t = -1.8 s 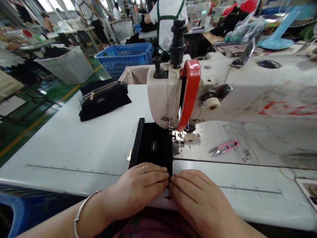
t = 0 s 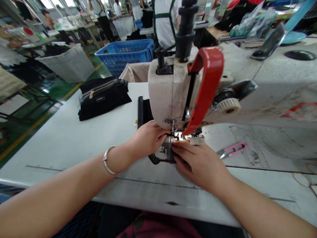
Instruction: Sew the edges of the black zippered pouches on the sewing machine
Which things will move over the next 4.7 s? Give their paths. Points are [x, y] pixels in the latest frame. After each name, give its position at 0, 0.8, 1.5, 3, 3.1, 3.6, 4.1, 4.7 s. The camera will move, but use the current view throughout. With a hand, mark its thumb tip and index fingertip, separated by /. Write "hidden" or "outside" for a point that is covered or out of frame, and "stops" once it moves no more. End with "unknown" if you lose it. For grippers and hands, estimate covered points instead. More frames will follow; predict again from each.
black zippered pouch: [147, 118] [144, 150] [146, 149] [146, 119] [146, 123] [144, 129] [143, 127] [144, 126]
left hand: [165, 135]/[170, 135] [172, 168]/[177, 155] [171, 169]/[179, 161] [162, 142]/[167, 140] [165, 146]/[170, 142] [170, 147]/[174, 147] [171, 141]/[173, 143] [170, 138]/[173, 140]
right hand: [178, 157]/[173, 150] [186, 156]/[176, 152] [185, 156]/[174, 147] [187, 144]/[194, 151] [185, 147]/[193, 155] [179, 149]/[178, 150] [181, 146]/[177, 145] [182, 143]/[178, 143]

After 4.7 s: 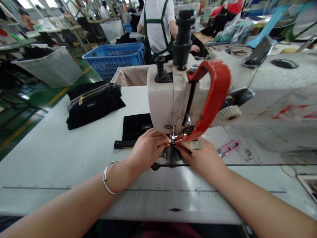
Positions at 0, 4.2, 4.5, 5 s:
black zippered pouch: [141, 131] [88, 104] [84, 108] [84, 108]
black zippered pouch: hidden hidden [102, 187] [106, 200]
left hand: [169, 142]/[171, 143] [57, 99]/[68, 102] [107, 182]/[115, 170] [123, 186]/[122, 161]
right hand: [180, 146]/[176, 145] [160, 174]/[156, 178] [154, 169]/[149, 159] [140, 194]/[140, 185]

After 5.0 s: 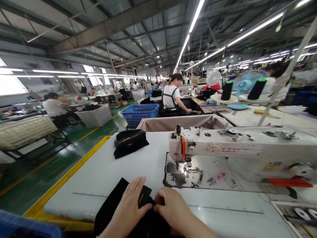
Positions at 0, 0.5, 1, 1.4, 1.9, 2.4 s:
black zippered pouch: [134, 212] [153, 217] [174, 225] [174, 219] [173, 217] [170, 224]
left hand: [144, 205]/[145, 183] [148, 215]/[153, 197] [169, 221]/[170, 209] [171, 224]/[177, 203] [179, 225]/[186, 202] [173, 206]/[175, 192]
right hand: [157, 210]/[157, 202] [159, 226]/[161, 222] [170, 237]/[172, 231] [174, 221]/[179, 222] [176, 221]/[179, 219] [179, 204]/[185, 210]

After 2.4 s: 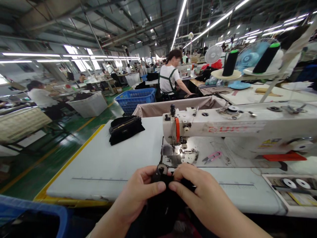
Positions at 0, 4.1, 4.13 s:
black zippered pouch: [163, 202] [157, 159] [157, 160]
left hand: [166, 186]/[169, 173] [172, 143]/[175, 142] [172, 143]/[175, 141]
right hand: [173, 184]/[179, 189] [174, 168]/[169, 161] [174, 168]/[169, 161]

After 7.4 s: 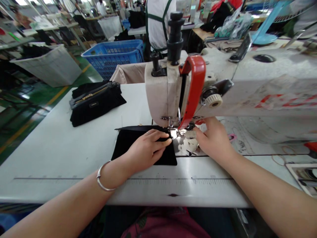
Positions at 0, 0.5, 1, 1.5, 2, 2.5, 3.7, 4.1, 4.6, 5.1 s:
black zippered pouch: [145, 145] [145, 145] [145, 145] [144, 138] [145, 136] [144, 135] [139, 119] [138, 120] [160, 174] [153, 169]
left hand: [164, 147]/[173, 143] [165, 149]/[173, 143] [161, 159]/[174, 144] [163, 151]/[173, 141] [164, 155]/[172, 153] [167, 156]/[172, 155] [164, 133]/[166, 133] [164, 133]/[166, 133] [164, 143]/[169, 143] [157, 141]/[169, 138]
right hand: [191, 125]/[192, 122] [198, 156]/[186, 145] [182, 162]/[175, 161] [178, 164]/[170, 161] [184, 162]/[177, 162] [183, 160]/[174, 157] [179, 151]/[171, 144] [179, 151]/[171, 143] [180, 151]/[171, 143] [177, 153]/[169, 145]

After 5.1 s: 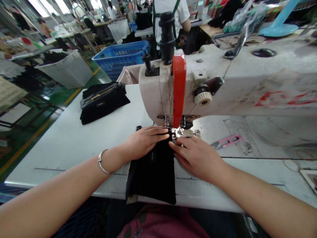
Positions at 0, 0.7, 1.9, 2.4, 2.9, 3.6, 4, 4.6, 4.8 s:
black zippered pouch: [153, 167] [151, 158] [155, 162] [155, 161] [151, 157] [151, 137] [151, 126] [145, 116] [145, 115]
left hand: [157, 140]/[170, 137] [138, 152]/[137, 135] [168, 199]/[177, 197] [168, 201]/[176, 198] [165, 202]/[173, 200] [163, 170]/[172, 168] [165, 150]/[171, 150] [164, 132]/[169, 133] [163, 131]/[168, 131]
right hand: [177, 153]/[170, 144] [167, 159]/[174, 156] [185, 208]/[180, 204] [186, 209]/[178, 201] [180, 205]/[171, 196] [180, 177]/[168, 168] [176, 162]/[169, 152] [176, 153]/[171, 145] [176, 152]/[171, 145]

